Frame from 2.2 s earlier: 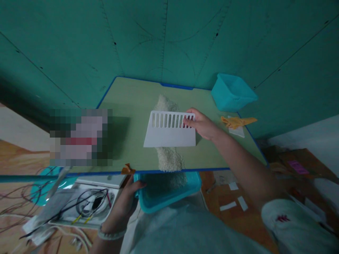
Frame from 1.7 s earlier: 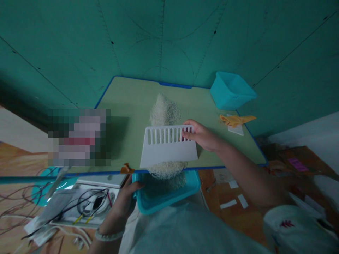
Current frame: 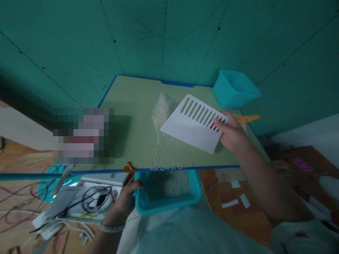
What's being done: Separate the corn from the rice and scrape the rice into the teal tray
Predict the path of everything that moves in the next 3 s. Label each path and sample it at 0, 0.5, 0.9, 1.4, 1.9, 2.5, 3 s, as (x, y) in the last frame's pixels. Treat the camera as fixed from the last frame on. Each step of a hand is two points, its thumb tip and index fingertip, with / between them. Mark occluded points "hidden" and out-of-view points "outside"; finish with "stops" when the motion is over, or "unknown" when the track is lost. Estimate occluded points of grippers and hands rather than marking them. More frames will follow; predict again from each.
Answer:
white slotted plastic scraper: (195, 124) (211, 141) (247, 170) (212, 178) (200, 169) (189, 172) (188, 158)
shallow teal plastic tray: (168, 190) (163, 191) (173, 191) (167, 191) (162, 191) (163, 192) (166, 192)
right hand: (211, 118)/(217, 117) (223, 132)/(229, 133) (259, 161)/(262, 165) (228, 170)/(230, 173) (210, 167)/(215, 170) (198, 177)/(199, 180) (196, 160)/(199, 164)

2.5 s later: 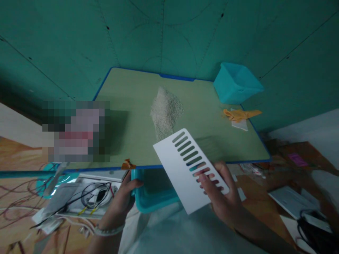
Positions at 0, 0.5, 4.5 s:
white slotted plastic scraper: (189, 169) (188, 155) (150, 96)
pile of white rice: (166, 111) (166, 111) (163, 125)
right hand: (198, 175)/(199, 178) (197, 158)/(200, 161) (154, 82)/(158, 82)

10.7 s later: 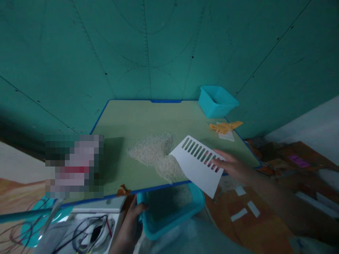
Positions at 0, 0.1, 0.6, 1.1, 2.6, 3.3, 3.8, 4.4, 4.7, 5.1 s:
white slotted plastic scraper: (199, 163) (198, 168) (200, 175) (194, 130) (189, 133) (193, 170) (197, 130) (188, 151) (191, 165) (195, 136)
pile of white rice: (158, 154) (157, 155) (157, 154) (155, 154) (155, 154) (155, 157) (154, 155) (152, 156) stops
left hand: (148, 204)/(149, 188) (148, 203)/(149, 188) (147, 203)/(146, 192) (144, 208)/(144, 190) (143, 207)/(142, 191) (144, 206)/(144, 191) (144, 207)/(144, 191) (145, 205)/(145, 189) stops
right hand: (208, 160)/(203, 158) (209, 164)/(202, 162) (215, 169)/(208, 169) (202, 127)/(200, 123) (197, 129)/(195, 125) (202, 163)/(199, 159) (204, 126)/(203, 122) (195, 144)/(191, 139) (199, 157)/(194, 153) (203, 132)/(200, 129)

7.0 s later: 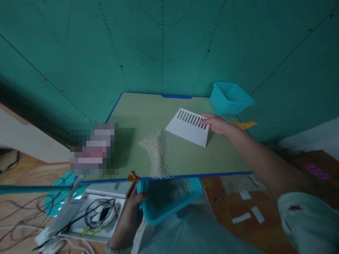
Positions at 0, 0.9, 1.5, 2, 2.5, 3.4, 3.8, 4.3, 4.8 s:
white slotted plastic scraper: (190, 127) (187, 159) (191, 125) (179, 129) (183, 153) (180, 123) (171, 134) (178, 150) (181, 156)
shallow teal plastic tray: (169, 198) (168, 198) (167, 198) (162, 198) (165, 197) (163, 197) (160, 196) (162, 196) (164, 196)
pile of white rice: (157, 150) (155, 153) (153, 150) (154, 150) (153, 160) (151, 154) (151, 156) (154, 168) (156, 172)
right hand: (198, 123)/(196, 120) (195, 152)/(192, 147) (199, 121)/(197, 117) (186, 124)/(183, 120) (190, 146)/(187, 140) (188, 120)/(186, 117) (178, 128)/(175, 124) (185, 143)/(181, 138) (189, 148)/(186, 145)

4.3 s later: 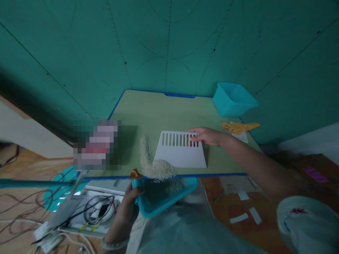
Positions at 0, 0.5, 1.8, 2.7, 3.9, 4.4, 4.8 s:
white slotted plastic scraper: (180, 149) (184, 155) (146, 122) (128, 132) (170, 138) (171, 136) (154, 147)
left hand: (145, 189)/(145, 178) (147, 189)/(146, 179) (142, 192)/(144, 178) (142, 194)/(143, 179) (144, 195)/(145, 182) stops
right hand: (188, 142)/(183, 137) (192, 148)/(188, 144) (159, 115)/(157, 114) (138, 118)/(135, 120) (176, 126)/(172, 134) (181, 123)/(176, 131) (162, 129)/(157, 139)

